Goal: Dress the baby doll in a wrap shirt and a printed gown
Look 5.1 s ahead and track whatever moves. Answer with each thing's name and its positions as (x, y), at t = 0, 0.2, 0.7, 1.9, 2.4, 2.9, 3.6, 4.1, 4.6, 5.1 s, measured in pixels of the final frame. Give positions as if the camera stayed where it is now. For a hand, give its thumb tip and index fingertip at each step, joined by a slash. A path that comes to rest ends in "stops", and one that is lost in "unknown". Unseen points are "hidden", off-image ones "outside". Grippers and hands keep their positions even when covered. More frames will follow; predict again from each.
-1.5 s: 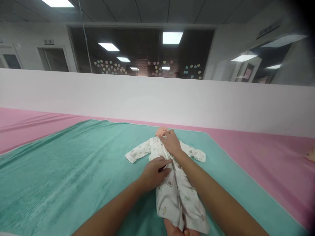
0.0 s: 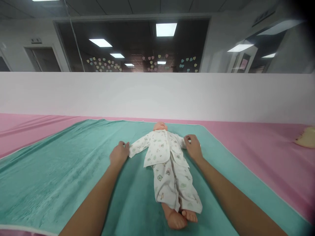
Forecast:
white printed baby trousers: (174, 184) (174, 184) (174, 184) (174, 184) (175, 182) (169, 179) (170, 187) (168, 191) (167, 193) (165, 182)
left hand: (129, 143)/(126, 145) (129, 144)/(124, 146) (123, 141)/(119, 139) (141, 152)/(139, 148) (174, 226)/(176, 201) (152, 217)/(156, 198) (164, 231)/(169, 225) (140, 229)/(153, 209) outside (185, 220)/(194, 213)
right hand: (186, 137)/(186, 137) (200, 143)/(203, 148) (205, 143)/(207, 142) (188, 157)/(186, 150) (187, 223)/(181, 214) (171, 213)/(171, 221) outside/(180, 235) outside/(176, 229) unknown

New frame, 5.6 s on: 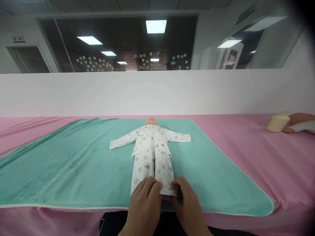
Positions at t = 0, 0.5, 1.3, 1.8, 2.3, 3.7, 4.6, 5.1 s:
left hand: (156, 190)/(162, 192) (155, 204)/(159, 210) (149, 151)/(150, 154) (147, 144)/(147, 149) (149, 126)/(148, 126) unknown
right hand: (176, 195)/(173, 190) (178, 212)/(171, 217) (157, 140)/(162, 146) (157, 133)/(160, 139) (153, 125)/(154, 129) (149, 125)/(148, 126) (150, 127)/(152, 126) (152, 126)/(151, 126)

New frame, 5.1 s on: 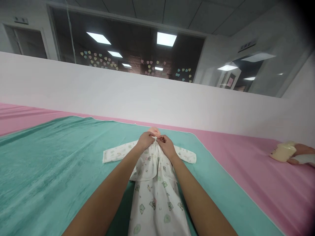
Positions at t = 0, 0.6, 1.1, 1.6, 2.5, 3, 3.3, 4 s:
left hand: (153, 140)/(156, 137) (153, 137)/(154, 140) (152, 137)/(153, 143) (156, 147)/(156, 148) (156, 144)/(156, 147) (157, 145)/(157, 145) stops
right hand: (159, 140)/(158, 139) (161, 142)/(157, 142) (155, 146)/(158, 147) (159, 144)/(158, 147) stops

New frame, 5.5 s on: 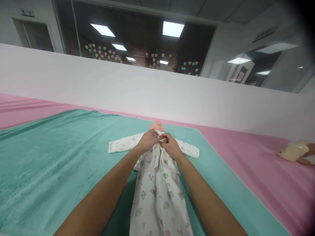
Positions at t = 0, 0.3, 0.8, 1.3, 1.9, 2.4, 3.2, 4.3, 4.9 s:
left hand: (159, 140)/(159, 137) (157, 141)/(158, 136) (159, 139)/(158, 137) (160, 136)/(159, 138) (159, 145)/(160, 147) (159, 155)/(160, 152) (161, 147)/(157, 150) (162, 146)/(160, 147) (163, 147)/(160, 147)
right hand: (161, 142)/(160, 137) (161, 142)/(160, 138) (162, 141)/(161, 138) (161, 139)/(161, 139) (160, 150)/(163, 151) (164, 152)/(166, 153) (162, 144)/(164, 147) (162, 144)/(163, 148) (161, 145)/(162, 149)

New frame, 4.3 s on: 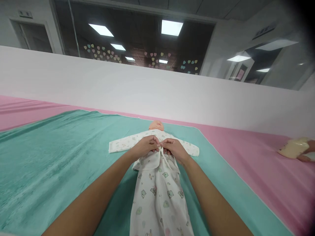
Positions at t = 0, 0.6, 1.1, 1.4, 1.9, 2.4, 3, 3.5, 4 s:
left hand: (162, 145)/(159, 146) (162, 146)/(160, 146) (161, 146)/(159, 146) (162, 147)/(159, 147) (160, 148)/(159, 148) (158, 149)/(159, 149) stops
right hand: (161, 144)/(162, 147) (161, 144)/(162, 148) (162, 147)/(161, 148) (161, 153)/(160, 148) (160, 153)/(160, 149) stops

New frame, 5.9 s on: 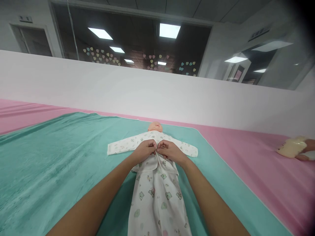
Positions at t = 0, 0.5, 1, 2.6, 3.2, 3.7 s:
right hand: (158, 150)/(159, 150) (158, 149)/(159, 149) (157, 149)/(159, 150) (193, 147)/(195, 150) (203, 149)/(202, 147) (174, 171)/(177, 176)

